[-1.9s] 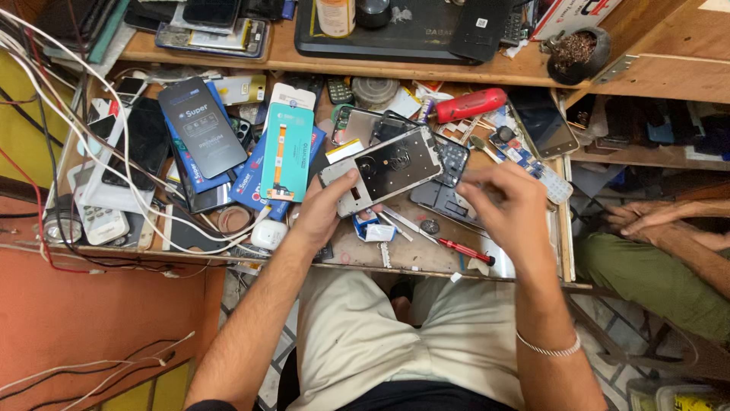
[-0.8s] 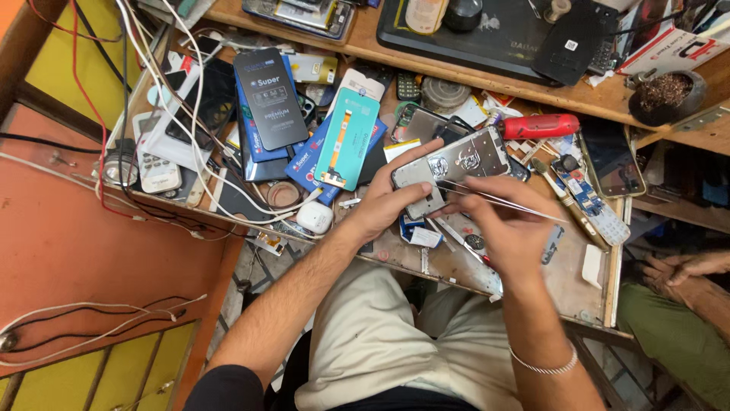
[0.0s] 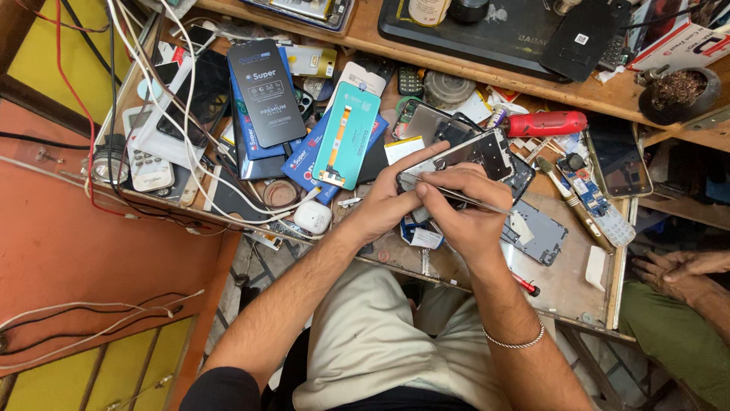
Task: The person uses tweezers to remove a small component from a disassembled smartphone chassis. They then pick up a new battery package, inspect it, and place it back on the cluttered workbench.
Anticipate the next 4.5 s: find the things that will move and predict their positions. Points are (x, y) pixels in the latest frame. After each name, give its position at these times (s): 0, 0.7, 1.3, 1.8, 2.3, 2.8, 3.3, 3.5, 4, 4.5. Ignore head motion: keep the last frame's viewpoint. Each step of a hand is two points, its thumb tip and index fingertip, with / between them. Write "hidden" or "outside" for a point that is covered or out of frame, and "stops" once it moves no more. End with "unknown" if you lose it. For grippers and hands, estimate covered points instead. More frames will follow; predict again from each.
metal tweezers: (462, 196) (461, 201) (494, 187) (520, 179) (525, 184) (542, 190) (525, 185) (543, 178) (505, 193) (464, 220)
right hand: (422, 185)/(428, 175) (420, 182)/(429, 174) (457, 164)/(467, 159) (483, 155)/(493, 146) (505, 157)/(504, 158) (515, 150)/(521, 148) (505, 159)/(505, 162) (514, 150)/(525, 145) (486, 161)/(483, 161) (437, 193)/(436, 190)

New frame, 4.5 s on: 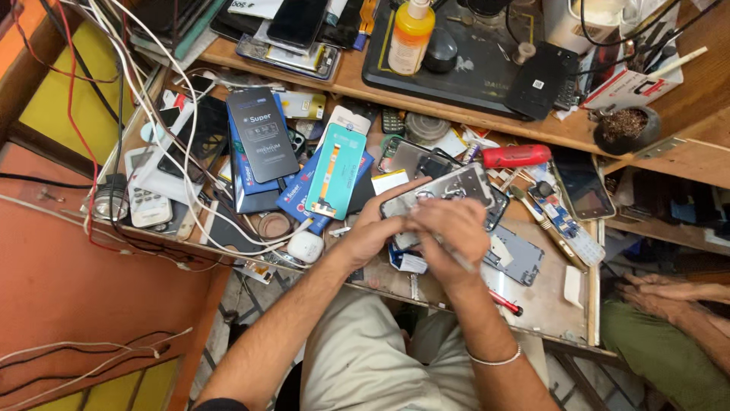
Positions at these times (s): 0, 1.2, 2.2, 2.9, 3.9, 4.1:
silver and black smartphone chassis: (438, 204) (415, 236) (415, 235) (411, 242) (405, 242) (402, 244)
metal tweezers: (445, 244) (470, 190) (470, 205) (456, 212) (461, 213) (446, 234)
left hand: (416, 220)/(429, 178) (413, 208)/(427, 207) (413, 211)/(423, 184) (414, 219)/(425, 195) (412, 222)/(426, 201) (411, 221)/(425, 201)
right hand: (419, 221)/(418, 218) (450, 187)/(447, 171) (441, 189)/(444, 180) (428, 202)/(428, 191) (432, 200)/(433, 189) (416, 225)/(416, 216)

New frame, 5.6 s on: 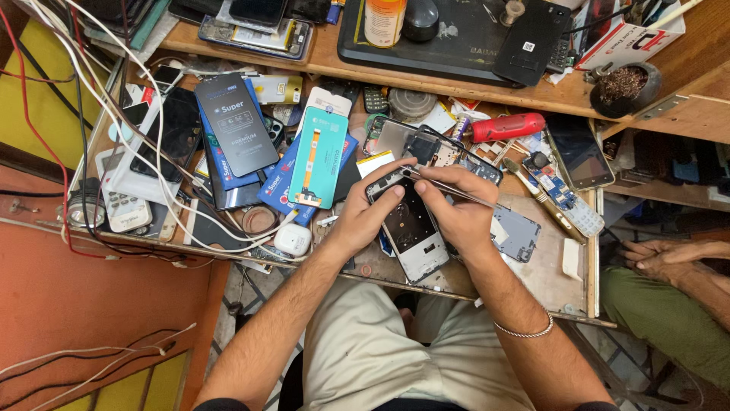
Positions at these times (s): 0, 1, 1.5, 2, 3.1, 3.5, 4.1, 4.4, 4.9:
silver and black smartphone chassis: (407, 225) (406, 224) (407, 223) (405, 224) (395, 198) (408, 186) (417, 174) stops
metal tweezers: (453, 190) (449, 192) (450, 192) (448, 189) (453, 196) (478, 187) (458, 192) (430, 199) (430, 199)
left hand: (400, 190)/(412, 162) (401, 191)/(410, 168) (400, 192)/(410, 169) (395, 189)/(406, 168) (387, 177)/(384, 143) (383, 178)/(374, 148) (397, 192)/(404, 182) (406, 200)/(409, 173) (401, 193)/(407, 169)
right hand: (420, 185)/(425, 172) (415, 188)/(419, 175) (417, 186)/(420, 173) (419, 182)/(421, 170) (421, 174)/(424, 170) (438, 167)/(447, 148) (428, 179)/(424, 158) (404, 196)/(402, 184) (403, 192)/(402, 180)

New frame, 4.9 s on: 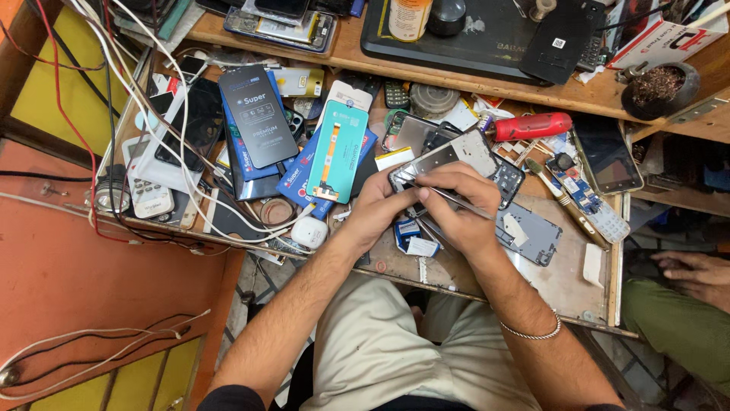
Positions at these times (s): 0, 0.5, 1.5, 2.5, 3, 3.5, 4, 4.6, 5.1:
silver and black smartphone chassis: (443, 171) (443, 171) (444, 171) (445, 168) (439, 178) (442, 176) (419, 152) (415, 152) (443, 186)
metal tweezers: (451, 199) (448, 200) (508, 174) (527, 162) (526, 171) (527, 172) (565, 166) (553, 144) (510, 166)
left hand: (420, 191)/(427, 167) (417, 192)/(426, 177) (418, 192)/(427, 167) (415, 189)/(423, 164) (423, 186)/(427, 171) (425, 186)/(426, 168) (403, 174)/(397, 152) (394, 174)/(397, 146) (441, 179)/(446, 153)
right hand: (423, 190)/(422, 178) (419, 192)/(419, 180) (484, 156)/(488, 147) (506, 150)/(517, 137) (497, 152)/(502, 140) (507, 154)/(507, 146) (565, 146)/(539, 131) (569, 136)/(544, 127) (478, 154)/(491, 138)

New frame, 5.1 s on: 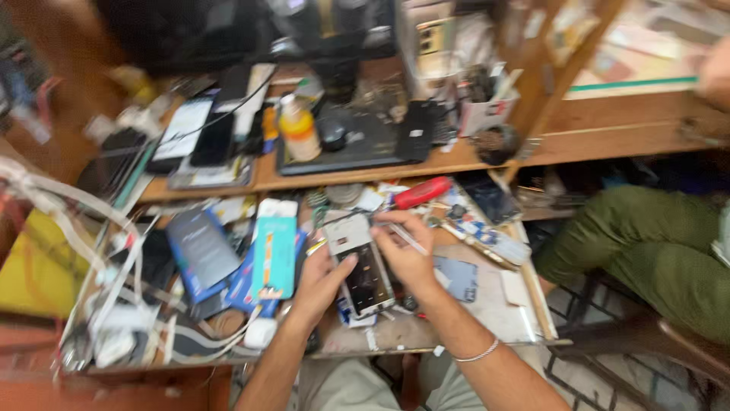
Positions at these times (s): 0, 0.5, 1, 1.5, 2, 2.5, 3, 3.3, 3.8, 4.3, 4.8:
silver and black smartphone chassis: (358, 265) (360, 273) (365, 278) stops
metal tweezers: (401, 234) (385, 239) (379, 243) (376, 246) (380, 246) (381, 246) (376, 254) stops
left hand: (354, 260)/(354, 239) (354, 252)/(351, 225) (360, 252)/(359, 228) stops
right hand: (374, 233)/(379, 219) (364, 236)/(361, 221) (354, 244)/(353, 234) (351, 247)/(350, 237) (353, 245)/(353, 236) (355, 241)/(356, 233) (350, 251)/(350, 241) stops

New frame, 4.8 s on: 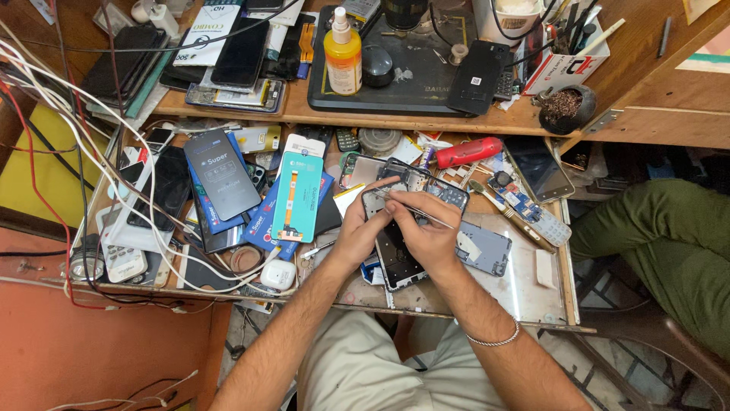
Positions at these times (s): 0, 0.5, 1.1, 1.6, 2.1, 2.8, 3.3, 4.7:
silver and black smartphone chassis: (395, 235) (392, 234) (390, 229) (386, 227) (360, 198) (368, 178) (397, 190) (387, 188)
metal tweezers: (419, 212) (422, 209) (437, 198) (433, 201) (429, 193) (437, 197) (476, 185) (431, 190)
left hand: (392, 206)/(394, 181) (389, 206)/(393, 180) (384, 204)/(385, 177) (379, 202)/(376, 175) (343, 186)/(326, 160) (358, 192)/(311, 144) (366, 194)/(371, 194) (373, 199)/(378, 187)
right hand: (393, 202)/(395, 191) (396, 199)/(397, 190) (411, 189)/(411, 180) (409, 187)/(404, 183) (430, 180)/(423, 169) (415, 196)/(418, 200) (435, 178)/(457, 172) (403, 193)/(416, 187)

